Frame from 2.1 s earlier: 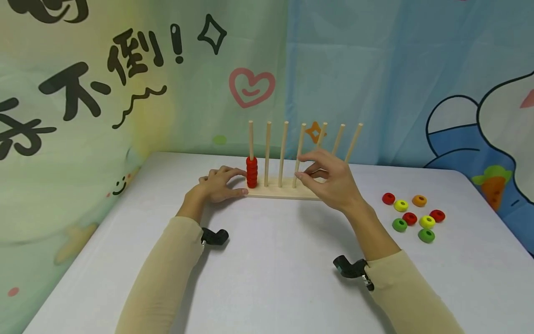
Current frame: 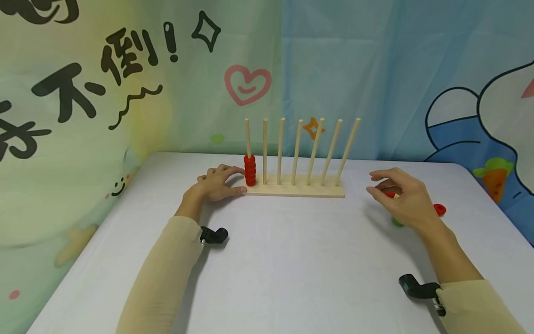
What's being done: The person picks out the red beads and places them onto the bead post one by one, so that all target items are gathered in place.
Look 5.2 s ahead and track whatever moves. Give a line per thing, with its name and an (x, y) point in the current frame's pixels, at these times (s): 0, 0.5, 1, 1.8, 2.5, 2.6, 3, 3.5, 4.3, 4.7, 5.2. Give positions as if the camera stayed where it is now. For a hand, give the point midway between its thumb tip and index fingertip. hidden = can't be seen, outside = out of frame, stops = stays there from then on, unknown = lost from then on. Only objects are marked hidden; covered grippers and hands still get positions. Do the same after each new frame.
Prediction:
red wooden bead: (409, 214) (409, 214) (409, 214) (409, 214) (409, 214) (408, 214) (407, 212) (404, 198) (375, 188) (361, 185) (343, 182)
right hand: (374, 185) (392, 190) (407, 198) (413, 214) (408, 216) (408, 216) (406, 212) (401, 199) (378, 190) (363, 187) (347, 184)

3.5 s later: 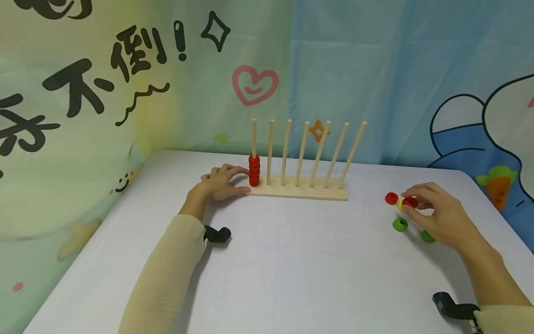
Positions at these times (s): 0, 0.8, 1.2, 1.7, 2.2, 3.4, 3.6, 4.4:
red wooden bead: (410, 202) (382, 192) (368, 188) (351, 184) (332, 178) (299, 166) (294, 165) (275, 142)
right hand: (405, 203) (382, 194) (368, 191) (352, 187) (333, 181) (301, 170) (296, 168) (279, 146)

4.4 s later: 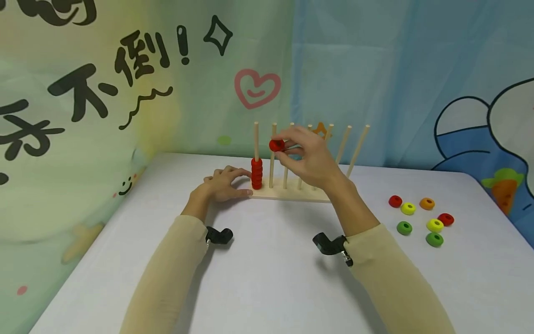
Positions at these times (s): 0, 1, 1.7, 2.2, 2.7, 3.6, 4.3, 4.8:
red wooden bead: (277, 146) (261, 130) (257, 122) (255, 139) (256, 156) stops
right hand: (281, 149) (265, 133) (262, 125) (260, 123) (263, 130) (285, 149) (303, 168) (319, 174)

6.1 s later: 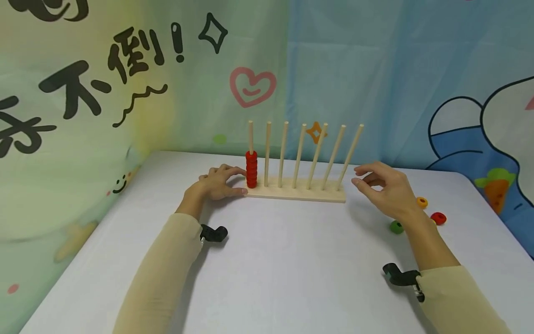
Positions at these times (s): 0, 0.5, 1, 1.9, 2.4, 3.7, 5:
red wooden bead: (388, 199) (388, 199) (388, 199) (388, 199) (388, 200) (377, 188) (342, 185)
right hand: (358, 179) (374, 184) (378, 189) (388, 194) (389, 199) (376, 189) (346, 188)

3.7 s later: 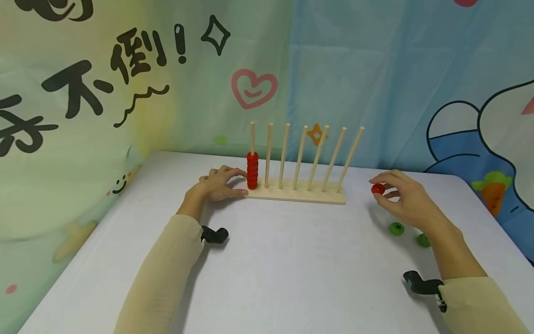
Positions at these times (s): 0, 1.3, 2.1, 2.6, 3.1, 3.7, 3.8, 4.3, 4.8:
red wooden bead: (378, 189) (345, 186) (320, 181) (307, 173) (295, 165) (278, 156) (276, 154) (267, 143) (259, 132)
right hand: (375, 191) (347, 189) (323, 184) (309, 176) (299, 169) (284, 160) (280, 158) (271, 146) (263, 135)

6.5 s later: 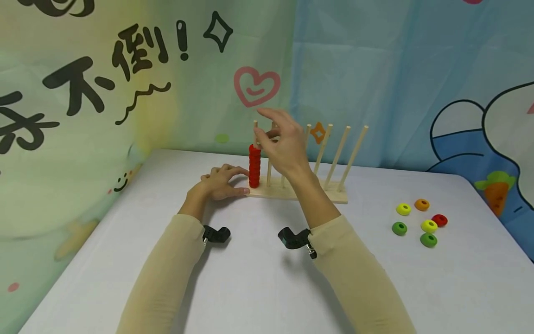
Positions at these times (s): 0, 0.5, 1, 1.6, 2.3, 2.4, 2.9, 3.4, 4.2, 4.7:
right hand: (262, 122) (273, 128) (291, 140) (321, 158) (354, 172) (359, 172) (380, 177) (401, 184) (432, 194) (439, 203)

